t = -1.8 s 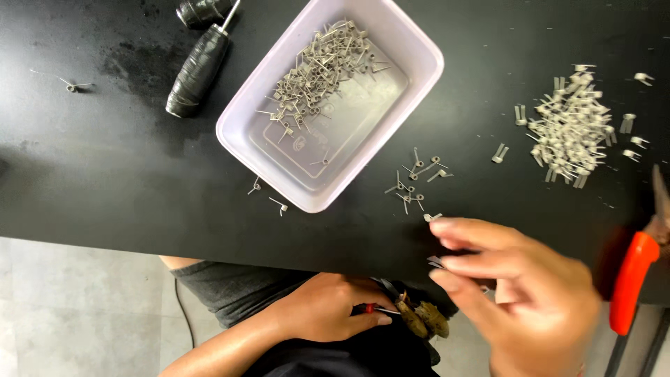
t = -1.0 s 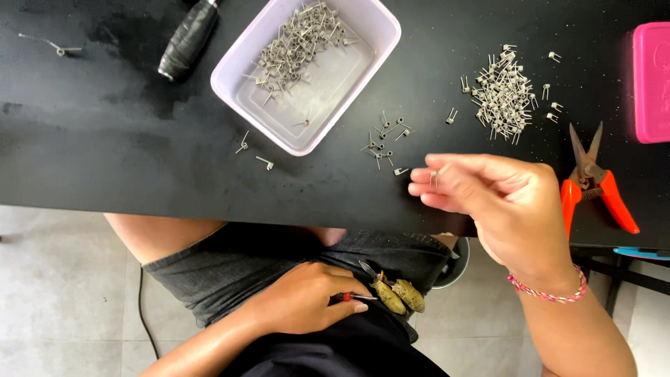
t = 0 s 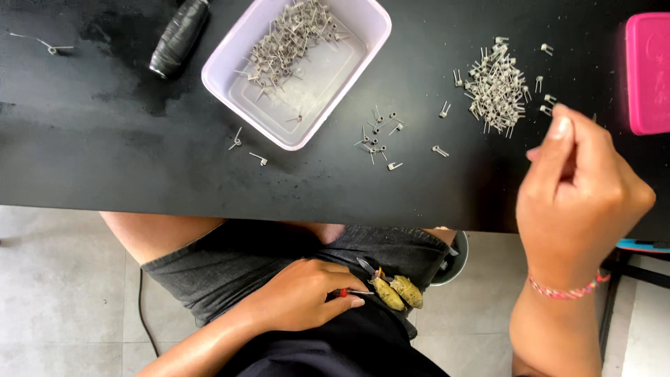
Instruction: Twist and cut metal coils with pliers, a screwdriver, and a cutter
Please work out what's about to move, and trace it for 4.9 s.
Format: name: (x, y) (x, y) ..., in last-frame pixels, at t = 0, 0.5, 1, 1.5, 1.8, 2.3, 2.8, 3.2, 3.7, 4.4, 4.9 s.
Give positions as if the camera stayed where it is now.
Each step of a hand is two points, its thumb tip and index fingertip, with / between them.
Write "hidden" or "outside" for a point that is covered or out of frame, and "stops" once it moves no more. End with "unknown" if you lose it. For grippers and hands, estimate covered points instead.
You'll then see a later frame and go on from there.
red and black screwdriver: (343, 292) (344, 293) (345, 293) (343, 294) (342, 294) (342, 304) (364, 294) (369, 297) (352, 275) (395, 253) (384, 241)
pliers with yellow wrapped handles: (389, 287) (389, 287) (389, 287) (389, 287) (389, 287) (389, 287) (389, 287) (389, 287) (389, 287) (435, 300) (425, 292)
small metal coil: (440, 151) (440, 151) (473, 122) stops
small metal coil with long wire tail: hidden hidden hidden hidden hidden (423, 218) (415, 287) (422, 294) (403, 274) (401, 254) (386, 244)
left hand: (359, 302)/(368, 296) (359, 302)/(367, 295) (359, 300)/(366, 295) (359, 305)/(365, 295) (358, 304)/(364, 293) (367, 317)/(375, 308) (374, 301)/(384, 282) (379, 300)/(390, 296) (393, 277)/(395, 257) (387, 254)/(395, 256) (373, 246)/(381, 244)
right hand: (572, 119)/(555, 112) (493, 123)/(490, 125) (472, 131)/(480, 131) (396, 169)/(393, 150) (433, 134)/(427, 124) (432, 206)/(434, 211) (429, 286)/(420, 279) (434, 293)/(426, 291) (429, 273)/(425, 238) (460, 311)/(455, 284) (433, 302)/(452, 298)

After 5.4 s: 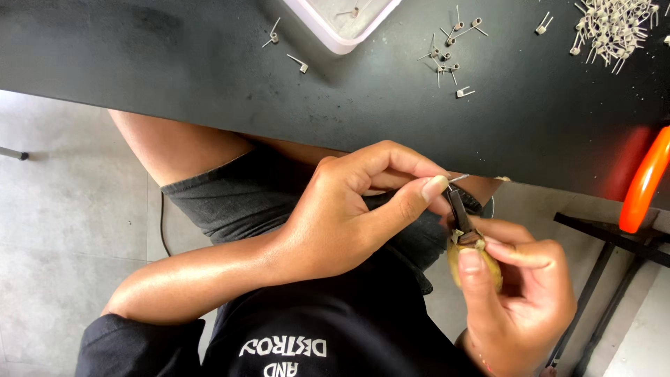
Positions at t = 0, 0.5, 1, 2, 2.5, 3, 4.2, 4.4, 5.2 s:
red and black screwdriver: (450, 181) (386, 209) (407, 241) (379, 214) (359, 208) (378, 257) (372, 225) (361, 224) (359, 280)
pliers with yellow wrapped handles: (469, 243) (473, 254) (481, 279) (448, 274) (394, 245) (397, 243) (416, 290) (404, 279) (399, 253)
small metal coil with long wire tail: (449, 185) (431, 208) (457, 247) (434, 202) (356, 212) (378, 257) (370, 229) (357, 229) (359, 282)
left hand: (438, 188)/(443, 184) (418, 213)/(416, 174) (438, 251)/(441, 244) (414, 216)/(425, 195) (333, 200)/(343, 221) (352, 250)/(372, 270) (352, 218)/(378, 229) (341, 220)/(365, 229) (341, 272)/(371, 281)
right hand: (469, 255)/(492, 259) (480, 266)/(506, 263) (499, 283)/(512, 276) (456, 272)/(474, 270) (388, 243)/(401, 232) (393, 241)/(395, 227) (452, 264)/(416, 252) (443, 261)/(409, 253) (386, 250)/(399, 233)

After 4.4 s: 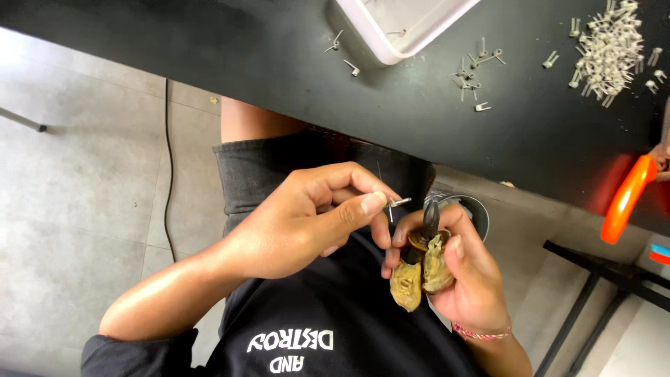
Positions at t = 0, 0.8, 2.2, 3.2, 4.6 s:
red and black screwdriver: (394, 203) (388, 247) outside (428, 222) (394, 229)
pliers with yellow wrapped handles: (425, 249) (407, 245) (387, 227) (410, 249) (410, 249)
small metal coil with long wire tail: (390, 206) (388, 249) outside outside hidden
small metal coil: (481, 107) (481, 107) (481, 107) (481, 107) (442, 238)
left hand: (380, 197)/(394, 209) (376, 238)/(397, 251) outside (423, 218)/(433, 220) (409, 236)/(415, 230)
right hand: (455, 242)/(424, 238) (394, 244)/(406, 231) (385, 230)/(391, 208) (503, 99)/(474, 88) (449, 234)/(443, 231)

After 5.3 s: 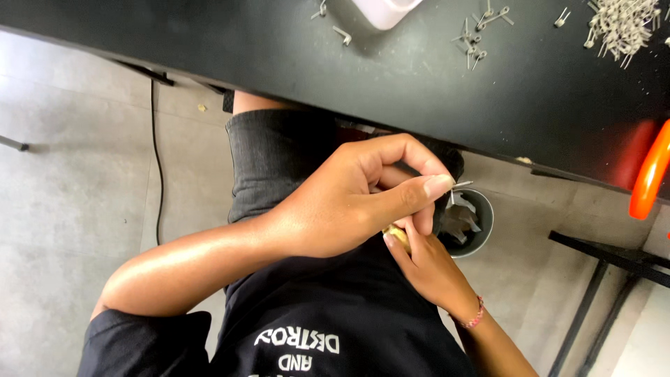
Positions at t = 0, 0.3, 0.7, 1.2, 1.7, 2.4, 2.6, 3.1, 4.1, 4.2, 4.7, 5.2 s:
red and black screwdriver: (454, 186) (440, 179) (448, 172) (442, 167) (397, 175) (436, 172) (435, 172) (441, 176) (406, 170) (404, 170) (440, 171) (454, 189)
pliers with yellow wrapped handles: (397, 235) (416, 245) (466, 230) (462, 228) (456, 238) (460, 239) (461, 237) (467, 240) (466, 244) (465, 244) (466, 245) (475, 247)
small metal coil: (452, 192) (438, 184) (446, 174) (443, 173) (425, 164) (438, 179) (437, 178) (447, 180) (446, 174) (445, 174) (436, 176) (452, 190)
left hand: (444, 185)/(442, 194) (427, 177)/(430, 188) (435, 172)/(441, 179) (428, 171)/(437, 173) (411, 168)/(440, 167) (419, 177)/(436, 179) (420, 176)/(436, 180) (423, 179)/(448, 172) (435, 174)/(440, 151) (437, 179)/(441, 152) (415, 179)/(433, 166) (441, 207)/(436, 182)
right hand: (389, 236)/(387, 226) (424, 229)/(423, 234) (478, 235)/(488, 230) (467, 241)/(488, 236) (456, 244)/(481, 246) (468, 249)/(488, 243) (469, 248)/(486, 238) (464, 250)/(497, 251) (461, 254)/(492, 257) (462, 254)/(492, 256) (462, 253)/(493, 259) (473, 256)/(499, 254)

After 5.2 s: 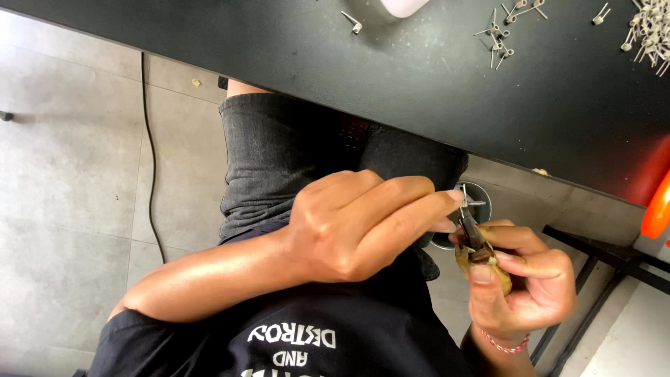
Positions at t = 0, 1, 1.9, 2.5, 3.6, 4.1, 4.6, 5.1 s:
red and black screwdriver: (469, 203) (419, 202) (418, 191) (429, 195) (422, 200) (471, 269) (443, 289) (443, 283)
pliers with yellow wrapped handles: (479, 254) (476, 250) (471, 248) (477, 252) (477, 263) (492, 278) (445, 288) (453, 291)
small metal coil: (465, 200) (460, 203) (458, 195) (469, 200) (463, 206) (467, 267) (443, 285) (416, 267)
left hand: (454, 224)/(448, 194) (442, 212)/(462, 186) (448, 217)/(459, 176) (448, 203)/(470, 182) (428, 199)/(453, 202) (450, 278)/(452, 257) (430, 269)/(429, 267) (433, 258)/(432, 267)
right hand: (479, 266)/(506, 265) (475, 265)/(505, 264) (470, 260)/(499, 263) (477, 262)/(506, 265) (481, 276)/(506, 273) (507, 290)/(519, 276) (440, 306)/(443, 247) (458, 303)/(457, 267)

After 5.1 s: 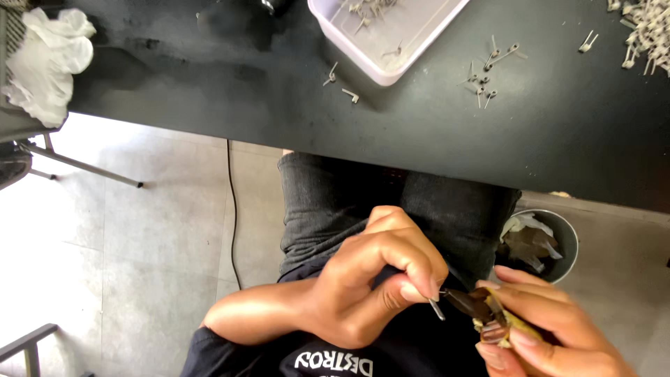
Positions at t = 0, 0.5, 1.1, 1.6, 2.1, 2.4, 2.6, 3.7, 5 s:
red and black screwdriver: (433, 305) (445, 277) (392, 250) (402, 226) (445, 218) (398, 223) (451, 223) (388, 270) (411, 276)
pliers with yellow wrapped handles: (492, 327) (504, 303) (492, 310) (483, 294) (484, 289) (481, 290) (478, 292) (528, 310) outside
small metal coil: (435, 297) (442, 277) (436, 268) (441, 230) (443, 219) (444, 221) (443, 227) hidden (443, 329)
left hand: (419, 283)/(427, 292) (426, 271)/(442, 272) (437, 264)/(427, 270) (432, 225)/(420, 236) (428, 218)/(420, 223) (431, 221)/(428, 230) (432, 221)/(431, 234) (415, 304)/(437, 277) (433, 314)/(458, 322)
right hand: (499, 340)/(493, 301) (513, 324)/(506, 315) (506, 323)/(525, 324) (489, 312)/(522, 309) (489, 305)/(526, 305) (484, 307)/(519, 305) (483, 307)/(517, 300) (569, 320)/(571, 298) (495, 350)/(534, 355)

